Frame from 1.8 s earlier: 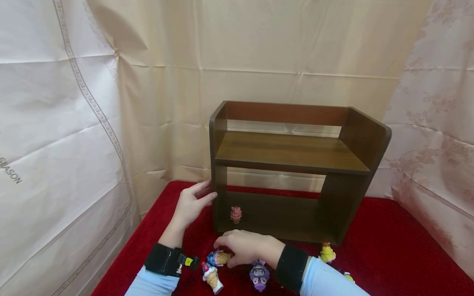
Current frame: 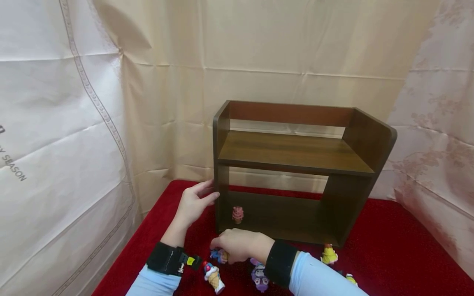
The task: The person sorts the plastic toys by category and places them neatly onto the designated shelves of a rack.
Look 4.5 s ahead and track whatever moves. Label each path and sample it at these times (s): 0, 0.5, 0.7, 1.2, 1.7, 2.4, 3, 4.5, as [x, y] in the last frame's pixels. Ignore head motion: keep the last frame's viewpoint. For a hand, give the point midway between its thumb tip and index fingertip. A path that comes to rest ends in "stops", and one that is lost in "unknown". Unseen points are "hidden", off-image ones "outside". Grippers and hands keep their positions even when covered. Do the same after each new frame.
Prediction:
blue and pink ice cream cone toy: [219, 256] [218, 256] [218, 257] [220, 253] [229, 244] [242, 228] [251, 215] [255, 205]
right hand: [220, 257] [219, 260] [219, 259] [221, 255] [228, 245] [238, 228] [248, 216] [254, 204]

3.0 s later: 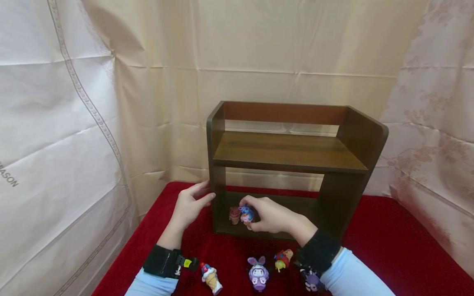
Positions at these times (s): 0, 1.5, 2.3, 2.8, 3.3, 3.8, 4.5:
blue and pink ice cream cone toy: [247, 215] [251, 205] [251, 212] [250, 214] stops
right hand: [244, 216] [251, 204] [250, 210] [248, 213] [247, 214] [247, 214] [250, 210]

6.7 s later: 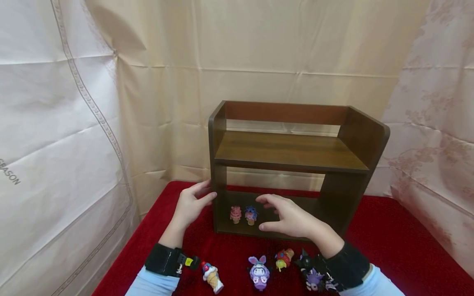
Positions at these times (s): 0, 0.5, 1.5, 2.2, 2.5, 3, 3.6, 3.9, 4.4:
right hand: [258, 212] [244, 223] [222, 247] [212, 259] [212, 266] [210, 270] [209, 274] stops

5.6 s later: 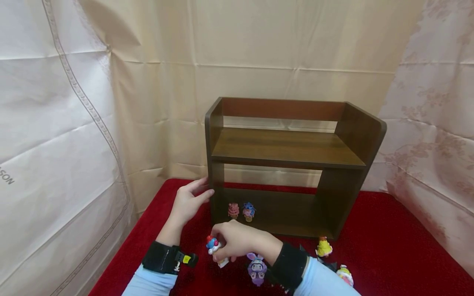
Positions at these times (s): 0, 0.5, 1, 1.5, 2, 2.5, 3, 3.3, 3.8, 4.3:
white and blue ice cream cone toy with red cherry: [216, 250] [224, 233] [233, 227] [247, 216] [260, 205] [269, 198] [267, 203] [267, 206] [265, 209] [264, 213]
right hand: [213, 250] [221, 234] [230, 226] [244, 216] [256, 203] [265, 197] [264, 202] [264, 205] [263, 210] [262, 213]

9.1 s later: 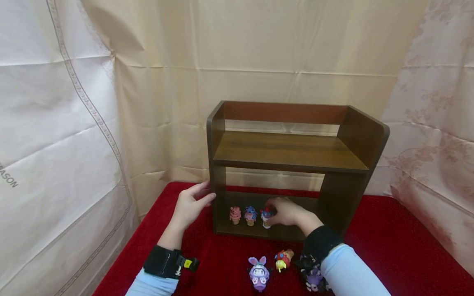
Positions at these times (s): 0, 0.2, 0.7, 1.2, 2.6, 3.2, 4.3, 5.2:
right hand: [267, 214] [269, 211] [282, 206] [297, 206] [291, 250] [285, 257] [281, 263] [284, 266]

